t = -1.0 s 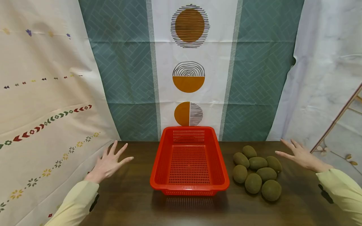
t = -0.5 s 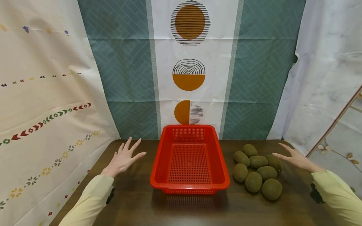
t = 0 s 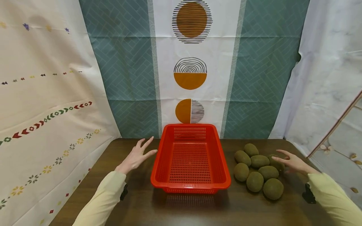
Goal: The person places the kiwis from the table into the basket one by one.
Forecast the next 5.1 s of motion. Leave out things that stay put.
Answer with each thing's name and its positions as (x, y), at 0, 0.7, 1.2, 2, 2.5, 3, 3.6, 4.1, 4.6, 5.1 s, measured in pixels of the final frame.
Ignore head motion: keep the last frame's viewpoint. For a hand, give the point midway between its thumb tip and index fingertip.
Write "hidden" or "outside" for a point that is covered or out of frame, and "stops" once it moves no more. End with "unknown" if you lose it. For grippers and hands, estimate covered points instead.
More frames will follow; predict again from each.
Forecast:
brown kiwi: (276, 162) (276, 162) (277, 161) (266, 147) (244, 142) (222, 143) (192, 156) (180, 166) (175, 174) (174, 177)
left hand: (152, 145) (160, 150) stops
right hand: (276, 156) (271, 159) (272, 159) (264, 143) (242, 139) (219, 140) (188, 153) (175, 163) (169, 172) (169, 176)

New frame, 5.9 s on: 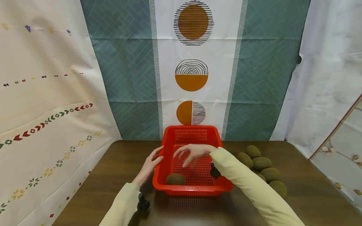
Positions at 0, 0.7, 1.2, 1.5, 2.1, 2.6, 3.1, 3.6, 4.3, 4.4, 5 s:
brown kiwi: (262, 163) (262, 163) (262, 163) (262, 163) (262, 163) (262, 163) (262, 163) (262, 158) (244, 142) (241, 142) (209, 143)
right hand: (177, 162) (215, 139) (245, 145) (256, 150) (264, 158) (263, 160) (263, 161) (263, 154) (246, 141) (242, 139) (209, 140)

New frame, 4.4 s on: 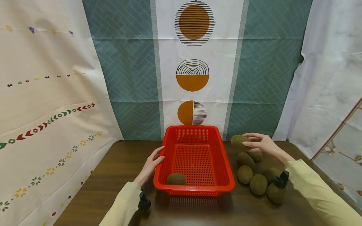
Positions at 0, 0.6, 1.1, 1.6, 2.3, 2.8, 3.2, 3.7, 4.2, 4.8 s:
brown kiwi: (242, 142) (209, 143) (190, 148) (182, 160) (179, 168) stops
right hand: (243, 140) (210, 140) (188, 145) (179, 157) (176, 165) (177, 167) (180, 161) (190, 147) (223, 145) (258, 157)

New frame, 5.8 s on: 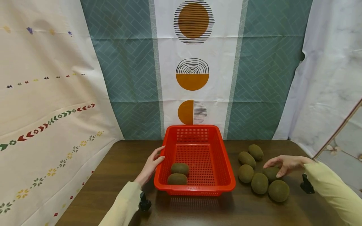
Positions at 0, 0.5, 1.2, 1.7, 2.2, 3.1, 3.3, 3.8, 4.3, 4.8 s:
brown kiwi: (273, 173) (272, 172) (261, 154) (244, 145) (220, 141) (192, 150) (189, 151) (184, 155) (180, 157) (180, 158)
right hand: (270, 171) (272, 171) (260, 150) (244, 141) (219, 137) (189, 148) (186, 149) (180, 153) (177, 155) (177, 156)

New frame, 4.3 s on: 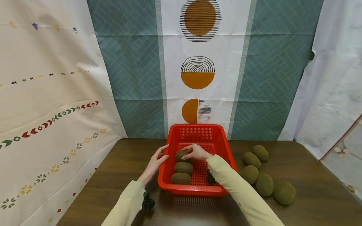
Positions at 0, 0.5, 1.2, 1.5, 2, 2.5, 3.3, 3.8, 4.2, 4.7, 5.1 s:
right hand: (180, 155) (180, 155) (187, 142) (196, 135) (220, 127) (245, 135) (263, 151) (260, 152) (258, 153) (260, 154) (260, 148)

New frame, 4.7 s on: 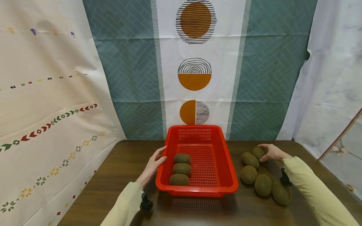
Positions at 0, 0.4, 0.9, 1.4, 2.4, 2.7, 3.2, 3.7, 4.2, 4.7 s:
brown kiwi: (260, 153) (260, 148) (249, 144) (232, 145) (200, 171) (199, 176) (199, 180) (199, 182) (199, 183) (202, 183)
right hand: (258, 154) (258, 148) (248, 143) (232, 142) (198, 170) (196, 176) (197, 181) (198, 185) (198, 185) (198, 181)

